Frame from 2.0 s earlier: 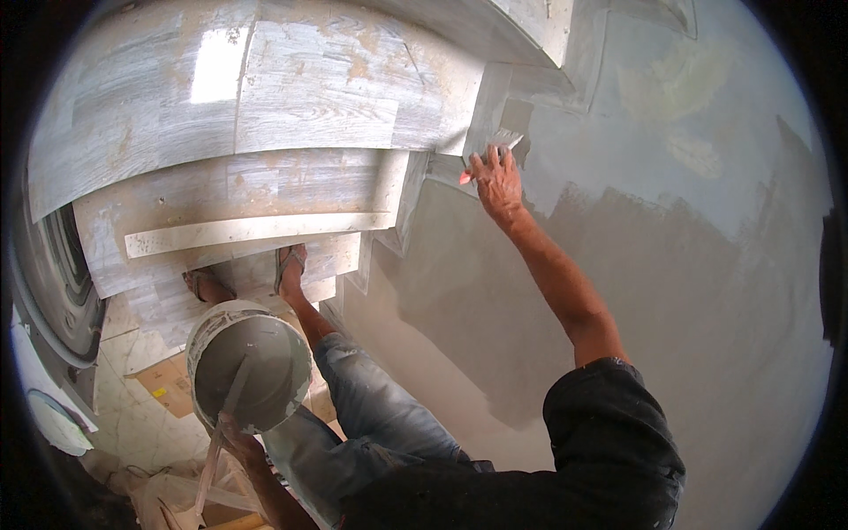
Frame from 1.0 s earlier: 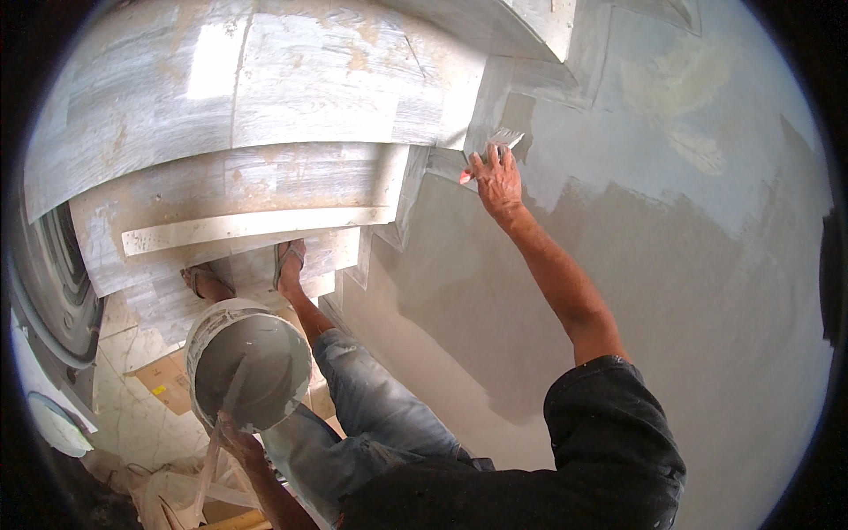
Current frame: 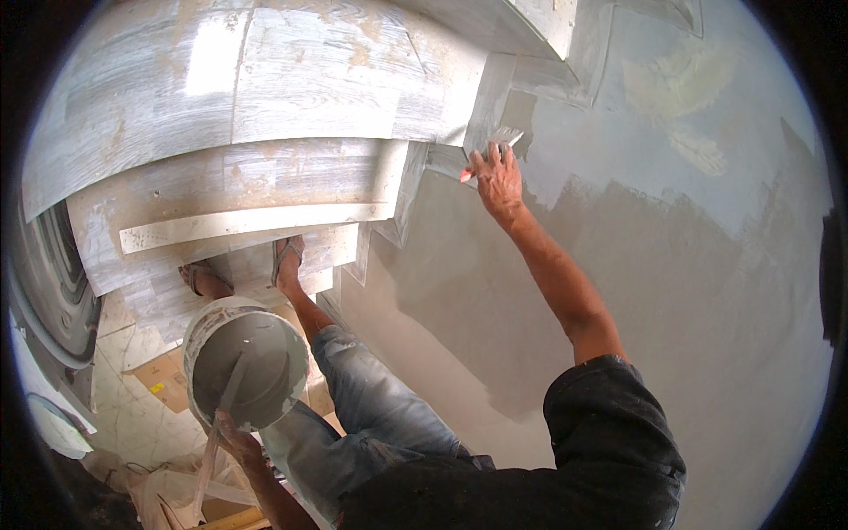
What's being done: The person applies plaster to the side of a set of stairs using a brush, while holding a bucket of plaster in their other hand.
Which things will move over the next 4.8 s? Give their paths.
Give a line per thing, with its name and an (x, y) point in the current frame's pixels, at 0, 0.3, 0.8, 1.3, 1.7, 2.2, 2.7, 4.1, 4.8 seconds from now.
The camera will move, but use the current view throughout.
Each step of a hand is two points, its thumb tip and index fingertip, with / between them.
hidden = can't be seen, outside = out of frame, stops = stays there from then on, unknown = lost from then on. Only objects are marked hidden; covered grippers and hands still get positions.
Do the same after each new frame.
paintbrush with red-tipped handle: (494, 151) (496, 155) (489, 183) (490, 175) (487, 180) (485, 188) (484, 178) (486, 173) (490, 102)
white bucket of plaster: (246, 366) (247, 367) (244, 367) (245, 367) (242, 368) (238, 368) (236, 367) (219, 364) (210, 362)
wooden stirring stick: (219, 423) (219, 423) (217, 423) (216, 422) (212, 425) (211, 426) (208, 425) (182, 425) (175, 421)
left hand: (215, 413)/(220, 400) (219, 415)/(220, 406) (213, 414)/(214, 400) (214, 414)/(217, 402) (215, 417)/(211, 403) (215, 419)/(209, 405) (207, 412)/(207, 400) (184, 407)/(190, 395) (175, 406)/(175, 388)
right hand: (474, 170)/(475, 151) (469, 176)/(479, 159) (466, 206)/(474, 187) (471, 199)/(473, 179) (468, 200)/(471, 184) (464, 211)/(467, 196) (467, 202)/(469, 185) (476, 194)/(482, 177) (471, 108)/(474, 101)

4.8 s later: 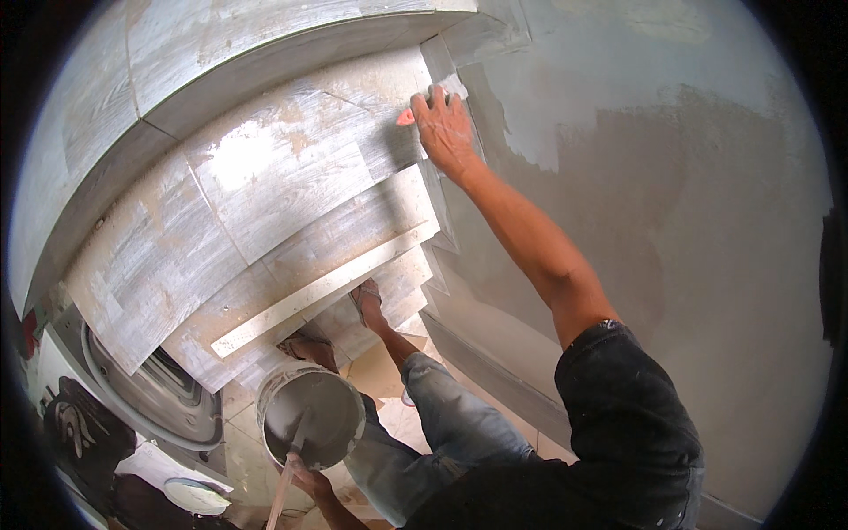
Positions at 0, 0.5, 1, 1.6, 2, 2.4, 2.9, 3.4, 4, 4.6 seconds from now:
paintbrush with red-tipped handle: (437, 99) (433, 82) (433, 88) (441, 110) (450, 129) (458, 150) (468, 177) (475, 124) (475, 110) (484, 144)
white bucket of plaster: (310, 416) (313, 416) (312, 417) (311, 420) (310, 422) (309, 424) (307, 426) (309, 422) (324, 415) (330, 410)
left hand: (286, 456)/(288, 442) (288, 454)/(286, 442) (288, 457)/(290, 444) (289, 457)/(287, 448) (290, 459)/(279, 450) (287, 461)/(274, 451) (284, 461)/(282, 450) (285, 463)/(284, 449) (299, 457)/(300, 446) (308, 451)/(306, 437)
right hand: (424, 116)/(422, 108) (417, 95)/(418, 88) (419, 98)/(421, 90) (428, 119)/(430, 111) (436, 137)/(438, 132) (443, 160)/(446, 153) (457, 189)/(457, 181) (454, 132)/(455, 127) (452, 128)/(451, 114) (465, 167)/(464, 148)

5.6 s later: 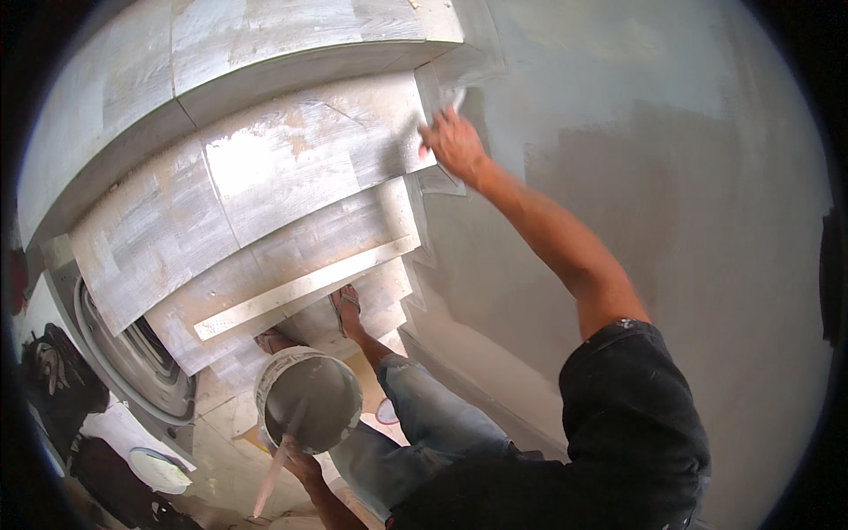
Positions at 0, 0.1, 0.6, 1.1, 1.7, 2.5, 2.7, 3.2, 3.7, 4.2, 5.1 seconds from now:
paintbrush with red-tipped handle: (445, 118) (443, 112) (456, 188) (463, 274) (541, 370) (576, 421) (597, 396) (612, 331) (608, 284) (554, 224) (517, 114)
white bucket of plaster: (309, 400) (310, 404) (307, 407) (302, 400) (341, 349) (387, 404) (429, 393) (474, 320) (478, 264) (418, 172) (347, 179)
wooden stirring stick: (280, 456) (282, 460) (277, 461) (267, 458) (259, 433) (271, 521) (304, 529) (346, 501) (337, 430) (289, 247) (252, 238)
left hand: (284, 437)/(273, 429) (285, 438)/(270, 430) (278, 440)/(274, 428) (274, 438)/(265, 425) (287, 400)/(229, 359) (325, 488)/(203, 437) (365, 486)/(215, 446) (443, 443)/(247, 391) (434, 368)/(313, 312) (357, 199)/(284, 186) (291, 203)/(268, 184)
right hand: (433, 151)/(429, 141) (431, 146)/(430, 138) (436, 208)/(438, 198) (457, 281)/(453, 273) (537, 386)/(533, 368) (579, 434)/(575, 408) (597, 410)/(595, 384) (611, 350)/(606, 327) (629, 292)/(611, 275) (580, 240)/(574, 234) (511, 121)/(516, 116)

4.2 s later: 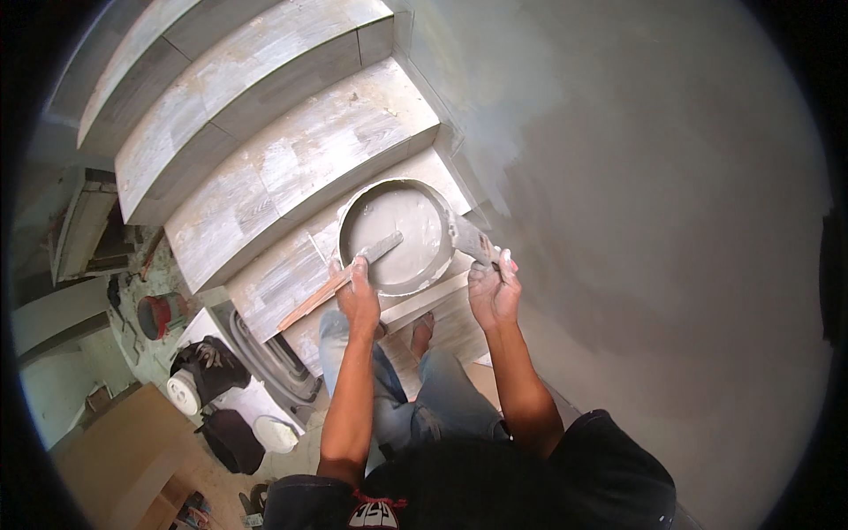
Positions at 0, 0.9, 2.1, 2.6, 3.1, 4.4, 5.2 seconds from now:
paintbrush with red-tipped handle: (480, 246) (480, 168) (469, 169) (448, 187) (445, 184) (450, 178) (452, 173)
white bucket of plaster: (396, 237) (387, 240) (378, 239) (371, 237) (359, 237) (353, 234) (352, 234)
wooden stirring stick: (339, 281) (339, 279) (334, 278) (329, 277) (320, 281) (315, 277) (314, 277)
left hand: (359, 259)/(339, 255) (357, 259)/(346, 250) (351, 255)/(336, 246) (345, 255)/(331, 248) (333, 258)/(320, 251) (329, 252)/(319, 245) (327, 253)/(318, 245)
right hand: (508, 252)/(500, 249) (477, 175)/(480, 169) (467, 176)/(467, 169) (453, 202)/(443, 194) (438, 204)/(441, 196) (443, 194)/(444, 185) (443, 189)/(447, 181)

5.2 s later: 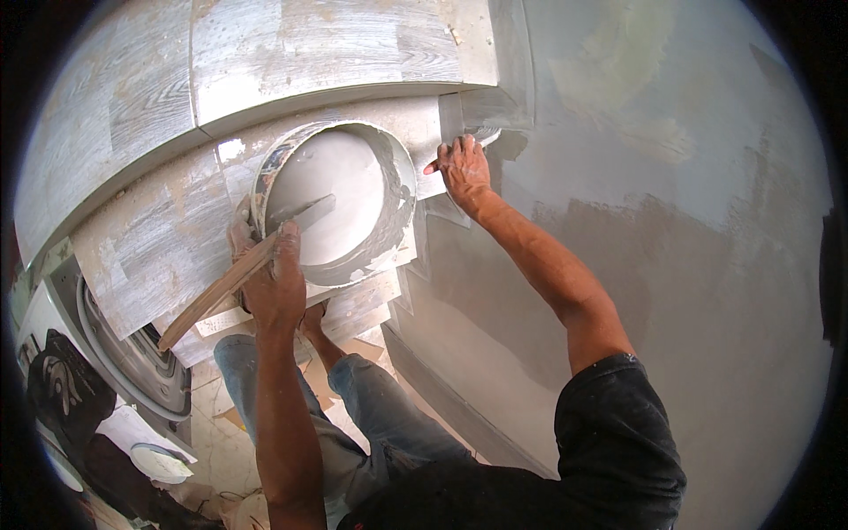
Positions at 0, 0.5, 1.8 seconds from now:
paintbrush with red-tipped handle: (465, 148) (476, 148) (502, 155)
right hand: (444, 162)/(450, 152) (455, 164)/(459, 149) (477, 172)/(489, 158)

